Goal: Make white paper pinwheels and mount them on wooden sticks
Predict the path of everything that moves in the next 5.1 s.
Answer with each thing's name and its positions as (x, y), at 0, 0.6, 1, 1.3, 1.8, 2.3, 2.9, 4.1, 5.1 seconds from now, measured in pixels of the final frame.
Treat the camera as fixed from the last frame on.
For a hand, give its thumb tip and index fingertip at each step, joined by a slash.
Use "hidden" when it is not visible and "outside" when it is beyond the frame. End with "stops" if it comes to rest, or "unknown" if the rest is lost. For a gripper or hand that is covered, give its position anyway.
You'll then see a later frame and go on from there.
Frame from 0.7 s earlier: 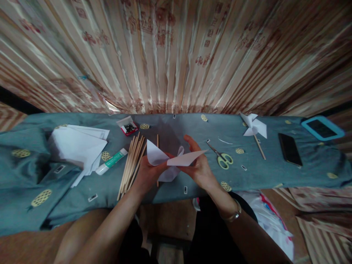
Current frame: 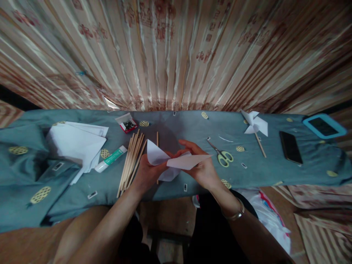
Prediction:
left hand: (179, 162)/(171, 160) (174, 158)/(169, 159) stops

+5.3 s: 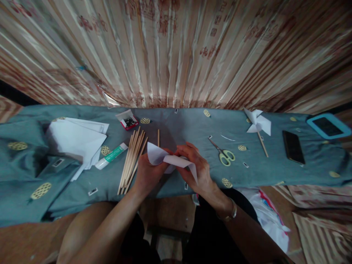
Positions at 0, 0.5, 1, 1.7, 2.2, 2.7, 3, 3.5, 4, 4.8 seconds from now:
white paper pinwheel: (166, 158) (168, 159) (169, 159) (174, 160) (176, 171) (185, 166) (187, 164) (192, 160) stops
wooden stick: (159, 153) (159, 153) (159, 153) (159, 153) (159, 153) (176, 152) (176, 160) (181, 160) stops
left hand: (173, 159)/(171, 157) (175, 161)/(172, 157) (178, 161)/(173, 158) (176, 168)/(176, 159) (160, 148)/(159, 141) (179, 153)/(177, 151) (175, 162)/(174, 158) (182, 164)/(182, 163) (181, 166)/(179, 169) (182, 166)/(179, 170)
right hand: (176, 163)/(177, 148) (177, 161)/(178, 146) (177, 160)/(179, 148) (179, 160)/(181, 151) (191, 170)/(187, 159) (196, 171)/(200, 151) (198, 167)/(204, 146) (205, 165)/(213, 142) (207, 164)/(215, 141) (208, 164)/(212, 141)

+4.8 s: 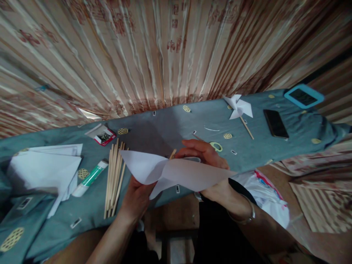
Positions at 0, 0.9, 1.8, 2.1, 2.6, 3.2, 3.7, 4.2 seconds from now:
white paper pinwheel: (164, 169) (163, 167) (154, 197) (155, 197) (151, 188) (154, 166) (152, 168) (156, 165)
wooden stick: (162, 169) hidden (146, 250) (152, 247) hidden hidden (129, 178) (129, 178)
left hand: (163, 175)/(161, 180) (156, 176)/(162, 174) (157, 217)/(157, 210) (159, 220)/(156, 211) (147, 208)/(147, 198) (139, 169)/(141, 163) (153, 169)/(150, 159) (157, 167)/(155, 162)
right hand: (182, 170)/(184, 143) (174, 162)/(173, 153) (161, 188)/(157, 178) (158, 190)/(157, 185) (154, 192)/(152, 180) (155, 169)/(157, 160) (152, 170)/(154, 160) (158, 167)/(160, 155)

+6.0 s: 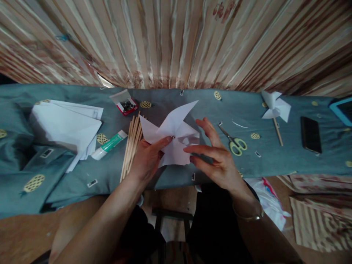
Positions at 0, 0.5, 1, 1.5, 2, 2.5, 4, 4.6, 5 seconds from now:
white paper pinwheel: (173, 137) (178, 141) (182, 144) (181, 145) (171, 137) (177, 140) (181, 143) (181, 142) (161, 131)
small metal thumbtack: (173, 136) (179, 141) (183, 146) hidden hidden hidden hidden hidden (199, 146)
left hand: (176, 137)/(171, 129) (180, 141)/(175, 136) (185, 146)/(180, 141) (185, 145)/(180, 139) (173, 135)/(167, 129) (181, 139)/(176, 134) (184, 144)/(179, 137) (183, 142)/(177, 138) (165, 132)/(155, 127)
right hand: (193, 157)/(184, 152) (190, 149)/(185, 147) (188, 149)/(185, 148) (184, 149)/(184, 152) (203, 146)/(201, 147) (192, 158)/(186, 158) (187, 145)/(190, 152) (190, 143)/(192, 148) (215, 141)/(210, 140)

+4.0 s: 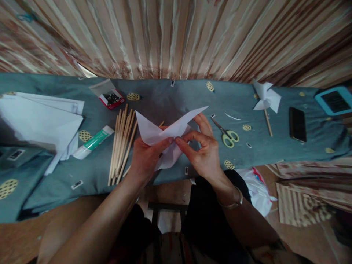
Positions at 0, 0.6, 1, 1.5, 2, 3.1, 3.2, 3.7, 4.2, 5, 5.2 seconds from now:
white paper pinwheel: (171, 137) (172, 136) (149, 125) (155, 129) (167, 135) (167, 138) (167, 139) (167, 140) (166, 140) (167, 143) (166, 145)
small metal thumbtack: hidden hidden (191, 140) (188, 141) (182, 144) hidden hidden hidden hidden hidden hidden
left hand: (175, 138)/(169, 131) (174, 137)/(167, 132) (153, 126)/(142, 121) (158, 129)/(147, 124) (170, 136)/(163, 128) (172, 141)/(168, 133) (172, 141)/(168, 134) (175, 141)/(170, 137) (174, 140)/(167, 135) (176, 143)/(169, 138) (175, 145)/(167, 141)
right hand: (178, 139)/(181, 146) (181, 137)/(183, 142) (207, 134)/(202, 133) (192, 143)/(186, 143) (184, 144)/(182, 144) (174, 143)/(175, 143) (173, 144)/(174, 144) (171, 143)/(173, 143) (170, 145)/(174, 146) (170, 145)/(172, 133) (171, 147)/(177, 129)

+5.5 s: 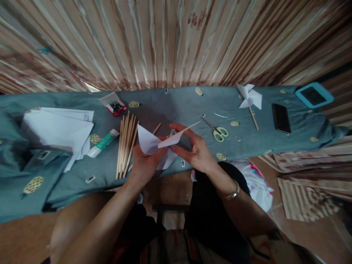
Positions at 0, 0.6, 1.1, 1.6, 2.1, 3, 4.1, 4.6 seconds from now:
white paper pinwheel: (163, 145) (166, 150) (164, 152) (160, 161) (159, 165) (162, 165) stops
left hand: (171, 145)/(165, 142) (173, 150)/(169, 146) (171, 152)/(166, 148) (166, 162)/(162, 157) (164, 166)/(162, 162) stops
right hand: (170, 148)/(169, 128) (173, 152)/(174, 125) (172, 153)/(170, 134) (168, 161)/(165, 147) (166, 166)/(163, 154) (168, 164)/(166, 159) (169, 163)/(167, 154) (169, 162)/(167, 153)

